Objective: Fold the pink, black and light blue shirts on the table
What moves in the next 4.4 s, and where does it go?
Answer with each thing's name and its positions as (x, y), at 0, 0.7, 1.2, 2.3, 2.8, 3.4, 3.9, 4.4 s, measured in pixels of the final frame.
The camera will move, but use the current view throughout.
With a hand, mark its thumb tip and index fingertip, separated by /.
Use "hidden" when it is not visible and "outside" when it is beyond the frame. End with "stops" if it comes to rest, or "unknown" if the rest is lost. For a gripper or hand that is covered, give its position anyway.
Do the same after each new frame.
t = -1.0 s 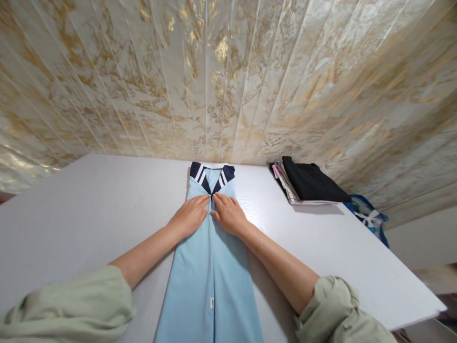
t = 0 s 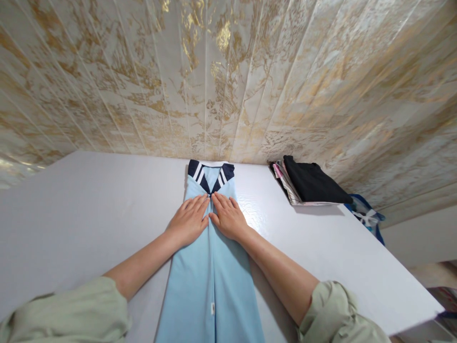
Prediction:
light blue shirt with navy trim: (211, 250) (211, 250) (211, 250) (211, 250) (212, 262) (212, 250) (211, 256) (211, 289)
left hand: (207, 216)/(210, 200) (156, 265)/(163, 247) (170, 313)/(177, 278) unknown
right hand: (210, 214)/(211, 195) (265, 262)/(250, 247) (267, 319)/(245, 295) outside outside (252, 340)/(233, 307) outside outside

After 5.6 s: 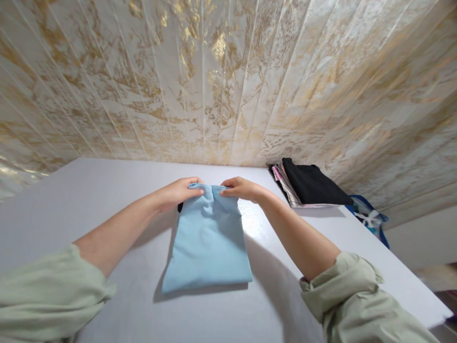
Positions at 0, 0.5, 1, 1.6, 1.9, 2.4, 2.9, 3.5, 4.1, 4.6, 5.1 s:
light blue shirt with navy trim: (209, 240) (206, 324) (208, 341) (209, 218) (210, 218) (211, 222) (212, 272) (213, 251) (215, 256) (214, 256) (213, 259)
right hand: (220, 194)/(218, 195) outside outside (221, 210)/(219, 208) (227, 211)/(225, 200) (228, 221)/(229, 218) outside (245, 298)/(236, 271) (249, 301)/(236, 315) (237, 299)/(227, 305) (236, 318)/(234, 327)

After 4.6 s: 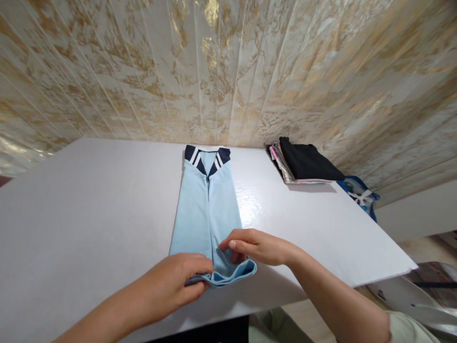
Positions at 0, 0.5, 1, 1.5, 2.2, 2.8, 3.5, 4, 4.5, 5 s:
light blue shirt with navy trim: (208, 213) (208, 216) (208, 215) (208, 214) (207, 213) (207, 213) (206, 212) (206, 246) (207, 224) (206, 211)
left hand: (208, 283)/(207, 296) (213, 272)/(216, 268) (218, 255)/(213, 259) (188, 223)/(184, 219) (188, 260)/(191, 227) (181, 281)/(196, 256) (183, 264)/(194, 247) (172, 249)/(174, 258) (191, 183)/(185, 191) (189, 175)/(184, 179)
right hand: (227, 242)/(221, 252) (227, 257)/(225, 266) (243, 261)/(254, 264) (242, 239)/(239, 227) (242, 238)/(236, 223) (251, 266)/(231, 247) (241, 247)/(227, 243) (253, 238)/(260, 249) (230, 186)/(233, 186) (234, 179)/(234, 179)

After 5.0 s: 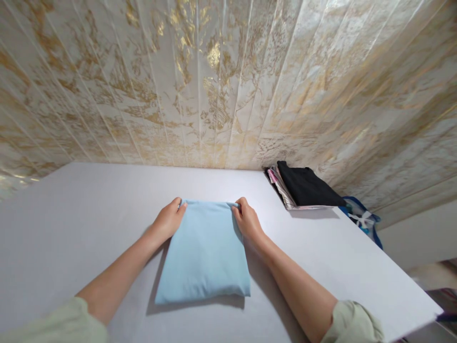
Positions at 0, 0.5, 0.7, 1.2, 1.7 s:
light blue shirt with navy trim: (206, 250) (206, 245) (206, 246) (210, 244) (211, 240)
left hand: (187, 205)/(182, 210) (190, 203)/(185, 200) (188, 208)/(183, 194) (186, 210)/(185, 204) (185, 213)/(180, 218)
right hand: (235, 208)/(235, 207) (232, 205)/(235, 195) (234, 214)/(239, 192) (240, 210)/(241, 199) (237, 212)/(236, 211)

